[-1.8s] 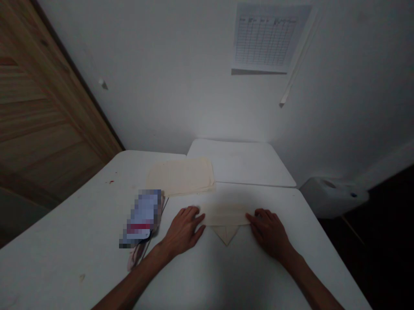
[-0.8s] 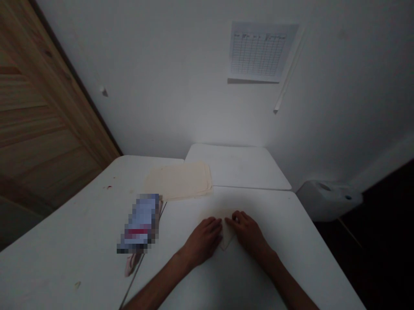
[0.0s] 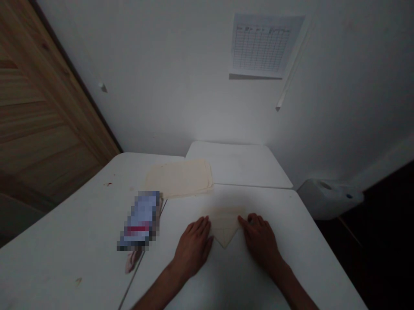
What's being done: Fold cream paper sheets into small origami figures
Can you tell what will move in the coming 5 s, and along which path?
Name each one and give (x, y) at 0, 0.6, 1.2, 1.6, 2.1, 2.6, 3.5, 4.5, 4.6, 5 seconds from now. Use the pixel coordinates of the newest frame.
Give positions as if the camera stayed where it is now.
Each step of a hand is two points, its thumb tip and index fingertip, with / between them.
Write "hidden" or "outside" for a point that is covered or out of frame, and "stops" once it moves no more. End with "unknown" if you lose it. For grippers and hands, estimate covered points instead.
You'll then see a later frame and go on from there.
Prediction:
left hand: (211, 238)/(213, 224) (209, 214)/(212, 208) (210, 222)/(210, 213) (210, 221)/(207, 219) (210, 219)/(207, 221) (203, 208)/(203, 211) (208, 229)/(209, 229) (204, 223)/(204, 216) (204, 223)/(205, 213) (216, 233)/(226, 229)
right hand: (248, 228)/(239, 217) (245, 212)/(243, 208) (235, 221)/(232, 207) (235, 221)/(236, 217) (239, 218)/(238, 220) (241, 208)/(237, 207) (247, 230)/(240, 228) (243, 221)/(243, 209) stops

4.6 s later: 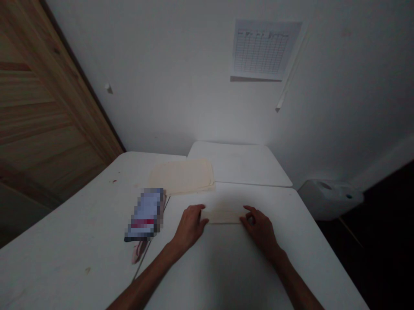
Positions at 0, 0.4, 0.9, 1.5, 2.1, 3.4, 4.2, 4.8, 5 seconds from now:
left hand: (205, 219)/(207, 210) (217, 229)/(227, 225) (224, 223)/(223, 227) (224, 222)/(224, 224) (219, 230)/(226, 226) (218, 231)/(226, 226) (217, 234)/(225, 228) (217, 233)/(224, 228) (213, 234)/(219, 227)
right hand: (244, 217)/(244, 207) (244, 217)/(244, 207) (244, 217)/(244, 208) (239, 225)/(230, 222) (235, 230)/(226, 225) (253, 227)/(247, 221) (247, 225)/(243, 222) (231, 225)/(223, 223) (231, 225)/(222, 224)

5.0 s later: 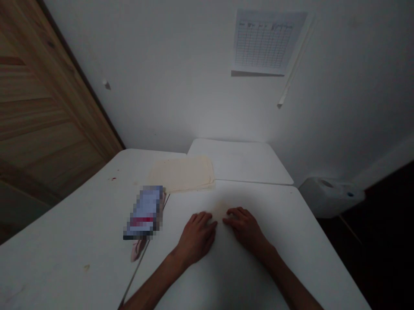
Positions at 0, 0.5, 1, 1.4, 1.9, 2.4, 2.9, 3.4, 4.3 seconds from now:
folded cream paper with a pointed tip: (221, 212) (219, 213) (222, 210) (222, 213) (224, 212) (225, 205) (226, 206) (227, 203) (227, 201)
left hand: (212, 232)/(219, 225) (198, 232)/(201, 227) (214, 241)/(222, 222) (209, 244)/(212, 222) (211, 221)/(212, 208) (217, 210)/(217, 200) (215, 211)/(215, 208) (209, 212)/(213, 212) (210, 210)/(214, 207)
right hand: (231, 223)/(222, 221) (231, 224)/(223, 222) (232, 226)/(223, 221) (242, 232)/(236, 219) (243, 222)/(240, 212) (234, 211)/(235, 200) (238, 211)/(237, 201) (244, 211)/(240, 211) (245, 210)/(242, 209)

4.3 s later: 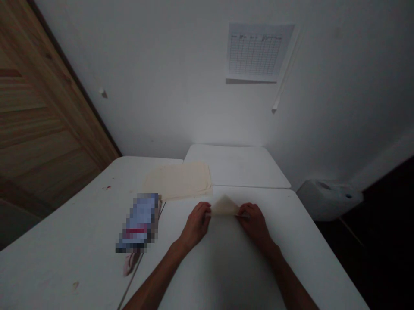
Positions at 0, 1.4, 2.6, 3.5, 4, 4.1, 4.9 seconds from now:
folded cream paper with a pointed tip: (224, 208) (219, 218) stops
left hand: (207, 217)/(211, 214) (211, 227)/(215, 226) (213, 222)/(213, 220) (210, 221)/(211, 219) (209, 221)/(210, 221) (209, 220)/(211, 220) (208, 232)/(217, 223)
right hand: (243, 216)/(240, 215) (232, 223)/(224, 217) (223, 228)/(217, 228) (223, 231)/(214, 228) stops

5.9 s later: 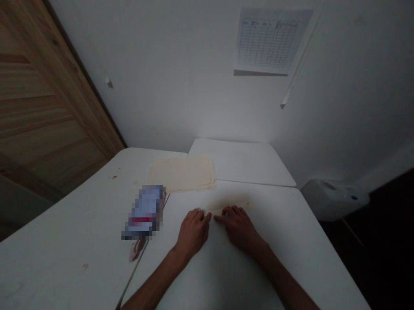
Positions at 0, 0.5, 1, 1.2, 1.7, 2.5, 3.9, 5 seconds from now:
folded cream paper with a pointed tip: (223, 209) (223, 209) (225, 210) (230, 210) (229, 214) (230, 204) (239, 208) (234, 208)
left hand: (206, 223)/(211, 216) (206, 223)/(212, 215) (205, 222)/(212, 215) (208, 222)/(216, 214) (219, 223)/(222, 219) (244, 222)/(243, 218) (240, 215)/(241, 217) (233, 226)/(243, 224)
right hand: (226, 224)/(214, 217) (228, 225)/(217, 221) (236, 223)/(226, 217) (249, 205)/(245, 195) (246, 207)/(245, 193) (245, 207)/(247, 194) (253, 225)/(244, 215) (253, 223)/(246, 216)

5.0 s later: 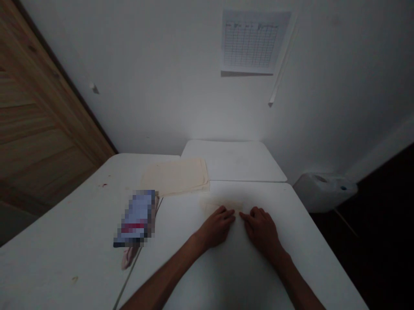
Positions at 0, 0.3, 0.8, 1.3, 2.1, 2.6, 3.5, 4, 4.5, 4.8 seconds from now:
folded cream paper with a pointed tip: (228, 207) (228, 207) (229, 207) (228, 207) (221, 212) (220, 220) (223, 220) stops
left hand: (228, 225)/(237, 222) (228, 225)/(238, 222) (228, 225)/(236, 224) (228, 227)/(236, 223) (202, 211)/(204, 197) (204, 210)/(205, 211) (209, 218)/(220, 215) (216, 219)/(223, 217) (215, 221)/(221, 219) (215, 223)/(221, 221)
right hand: (247, 221)/(240, 214) (247, 221)/(241, 214) (246, 223)/(234, 217) (248, 218)/(243, 213) (240, 210)/(239, 197) (238, 211)/(236, 211) (242, 213)/(235, 213) (242, 214)/(235, 213) (245, 218)/(236, 216) (240, 218)/(236, 218)

